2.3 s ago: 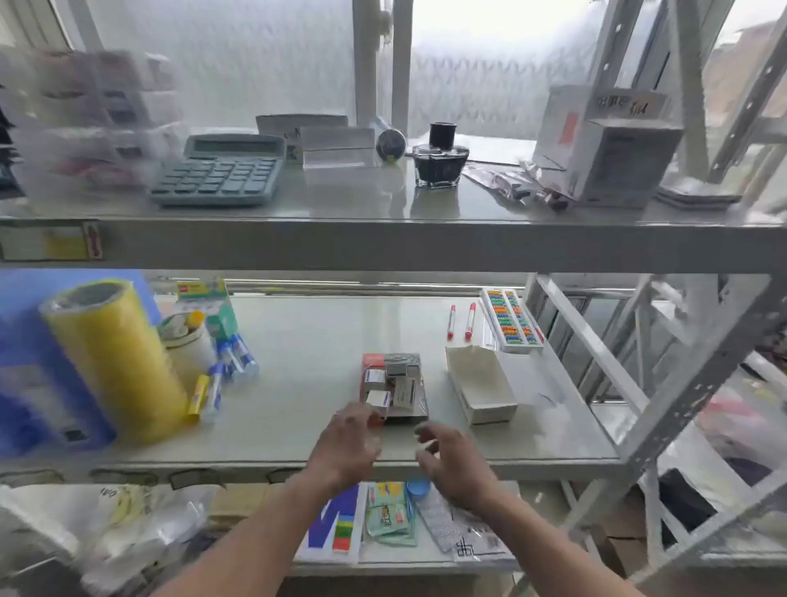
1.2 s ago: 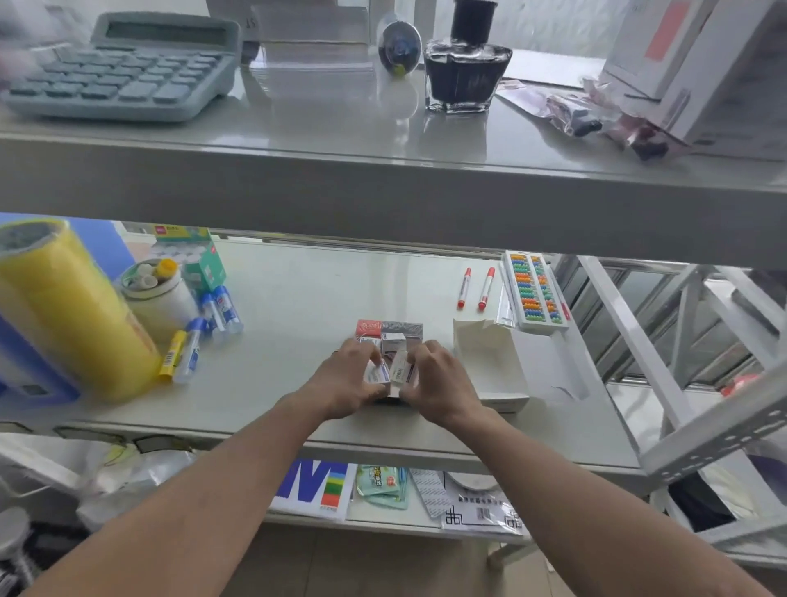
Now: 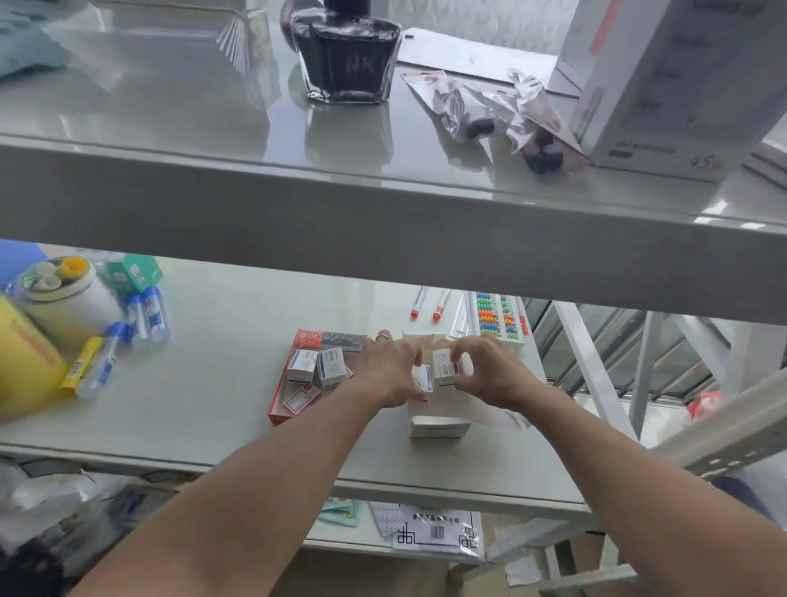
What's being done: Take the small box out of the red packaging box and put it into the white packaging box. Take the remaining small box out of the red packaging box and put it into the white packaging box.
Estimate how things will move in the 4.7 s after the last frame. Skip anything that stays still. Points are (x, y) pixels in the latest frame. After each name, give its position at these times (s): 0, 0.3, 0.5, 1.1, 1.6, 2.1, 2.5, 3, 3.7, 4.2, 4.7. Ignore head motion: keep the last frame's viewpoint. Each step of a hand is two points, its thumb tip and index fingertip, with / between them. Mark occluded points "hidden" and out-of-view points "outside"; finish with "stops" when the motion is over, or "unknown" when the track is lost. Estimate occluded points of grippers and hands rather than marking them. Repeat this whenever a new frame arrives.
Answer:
small white box with blue stripe: (303, 364) (305, 363) (307, 363) (309, 366) (415, 389) (428, 406) hidden hidden hidden hidden hidden
small white box with blue stripe: (331, 366) (331, 366) (331, 366) (338, 366) (445, 371) (449, 394) stops
small red and white box: hidden hidden hidden hidden hidden (336, 371) (336, 371) (329, 376) (332, 389) stops
left hand: (429, 393)/(420, 362) (365, 356)/(367, 341) (307, 377)/(311, 350) (317, 381)/(312, 349) (417, 411)/(418, 370) (443, 420)/(430, 379) (287, 404)/(305, 384) (290, 406)/(310, 389) (307, 399)/(311, 356) stops
right hand: (451, 382)/(452, 367) (432, 364)/(428, 353) (367, 368)/(360, 349) (353, 375)/(346, 355) (453, 391)/(454, 367) (464, 405)/(460, 389) (378, 386)/(371, 370) (348, 378)/(325, 372) (327, 405)/(329, 363) stops

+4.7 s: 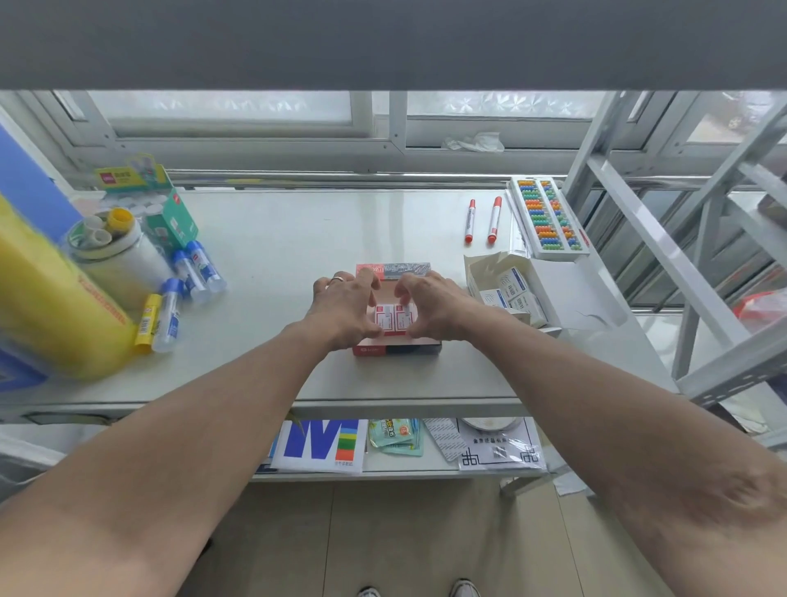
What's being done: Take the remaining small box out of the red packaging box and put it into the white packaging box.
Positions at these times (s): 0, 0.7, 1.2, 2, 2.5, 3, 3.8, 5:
small white box with blue stripe: (512, 282) (512, 282) (516, 284) (521, 289) (524, 287) (529, 287) (538, 287) (538, 287)
left hand: (381, 328)/(378, 287) (471, 280)/(471, 273) (490, 293)/(484, 306) (490, 300)/(492, 292) (488, 296)/(488, 284) (527, 322)/(515, 313) (519, 324)/(508, 309) (514, 335)/(500, 314)
right hand: (409, 332)/(399, 294) (519, 284)/(511, 272) (529, 293)/(529, 302) (520, 295)/(513, 282) (516, 301)/(516, 286) (535, 326)/(519, 302) (538, 327)/(535, 311) (533, 330)/(524, 305)

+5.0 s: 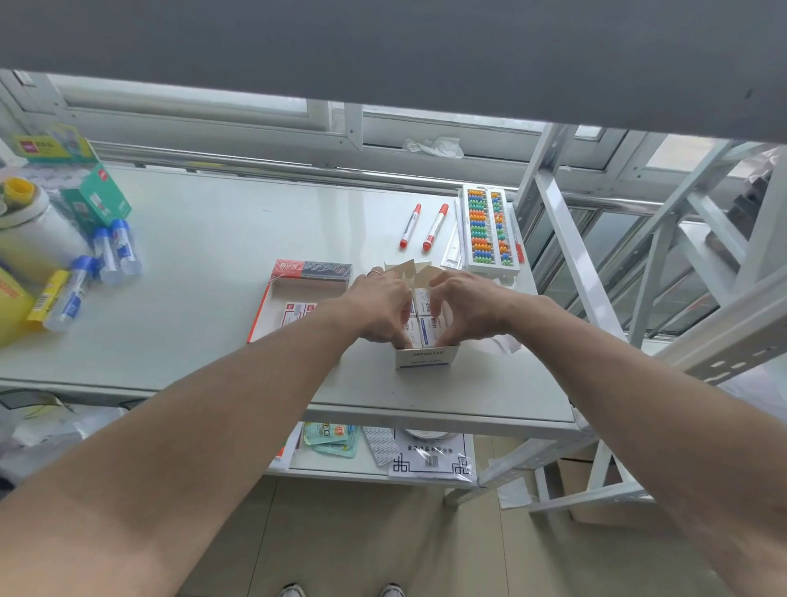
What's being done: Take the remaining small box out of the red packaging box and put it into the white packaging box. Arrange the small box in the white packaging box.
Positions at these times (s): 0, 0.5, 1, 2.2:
left hand: (413, 346)/(406, 323) (410, 342)/(404, 317) (410, 353)/(409, 345) (272, 351)/(269, 350)
right hand: (434, 343)/(433, 317) (431, 339)/(434, 314) (438, 354)/(434, 351) (433, 348)/(432, 355)

